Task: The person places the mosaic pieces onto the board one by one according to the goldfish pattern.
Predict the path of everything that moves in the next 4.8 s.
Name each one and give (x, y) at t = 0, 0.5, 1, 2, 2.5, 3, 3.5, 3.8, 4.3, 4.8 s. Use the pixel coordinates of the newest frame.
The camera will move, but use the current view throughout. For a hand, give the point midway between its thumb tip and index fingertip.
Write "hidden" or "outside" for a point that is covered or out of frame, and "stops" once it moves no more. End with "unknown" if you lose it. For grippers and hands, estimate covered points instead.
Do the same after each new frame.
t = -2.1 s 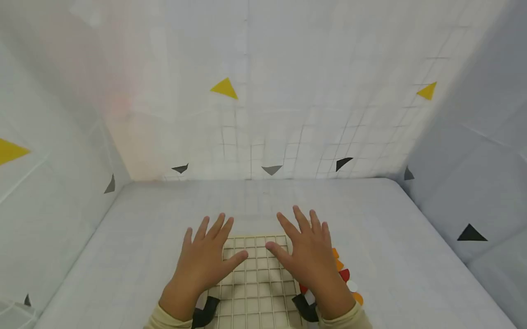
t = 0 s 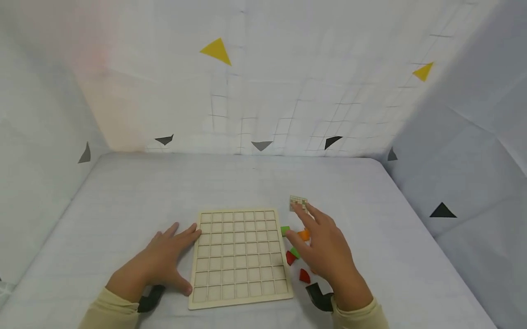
red quarter-circle tile: (305, 276) (305, 276) (305, 276) (305, 276) (306, 276) (302, 280) (298, 276) (298, 274) (281, 272) (265, 270)
right hand: (295, 218) (302, 236) (309, 267) (305, 278) (308, 277) (304, 284) (302, 281) (302, 278) (283, 275) (266, 273)

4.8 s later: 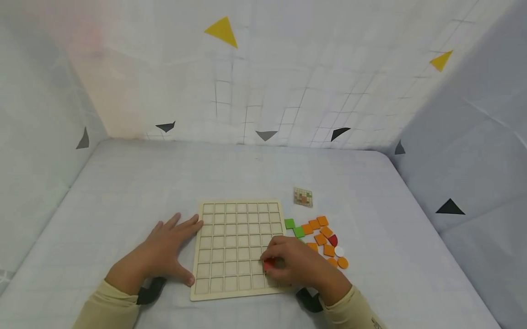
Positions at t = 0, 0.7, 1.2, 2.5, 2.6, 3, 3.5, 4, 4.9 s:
orange square tile: (313, 247) (313, 247) (313, 247) (313, 247) (313, 247) (313, 247) (313, 248) (315, 250) (291, 252)
right hand: (269, 267) (269, 267) (268, 269) (303, 252) (304, 254) (311, 251) (312, 250) (313, 252) (293, 253)

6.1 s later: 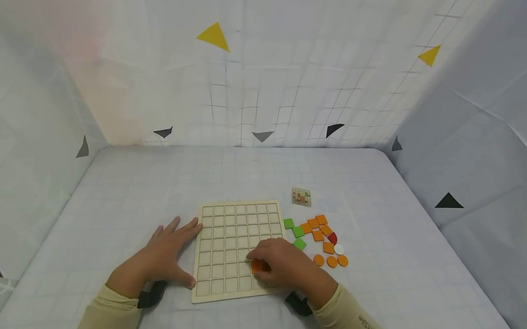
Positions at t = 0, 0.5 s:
right hand: (255, 268) (268, 252)

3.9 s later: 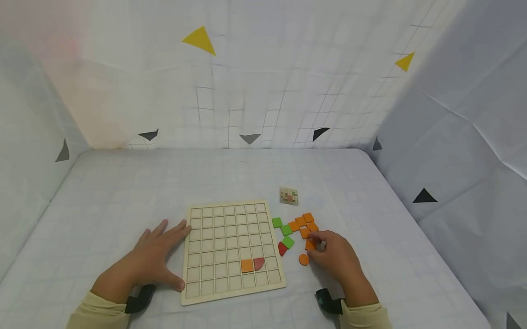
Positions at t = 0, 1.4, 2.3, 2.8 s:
orange square tile: (310, 245) (247, 246) (245, 252) (244, 252)
right hand: (313, 245) (248, 248) (244, 254) (243, 247)

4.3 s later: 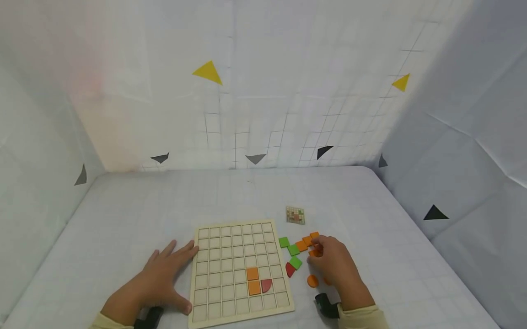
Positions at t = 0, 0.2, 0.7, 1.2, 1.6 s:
orange square tile: (314, 252) (314, 252) (310, 256) (306, 254) (286, 253)
right hand: (315, 252) (315, 252) (308, 256) (304, 254) (285, 254)

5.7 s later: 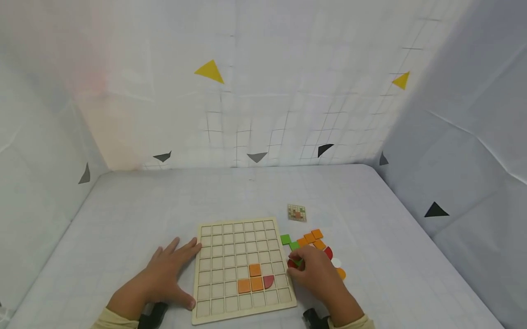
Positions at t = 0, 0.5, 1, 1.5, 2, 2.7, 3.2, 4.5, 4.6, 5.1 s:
red quarter-circle tile: (291, 264) (291, 264) (293, 266) (292, 263) (240, 278) (229, 286) stops
right hand: (293, 267) (298, 266) (295, 269) (291, 267) (243, 281) (231, 288) (230, 288) (282, 272) (291, 271) (313, 276)

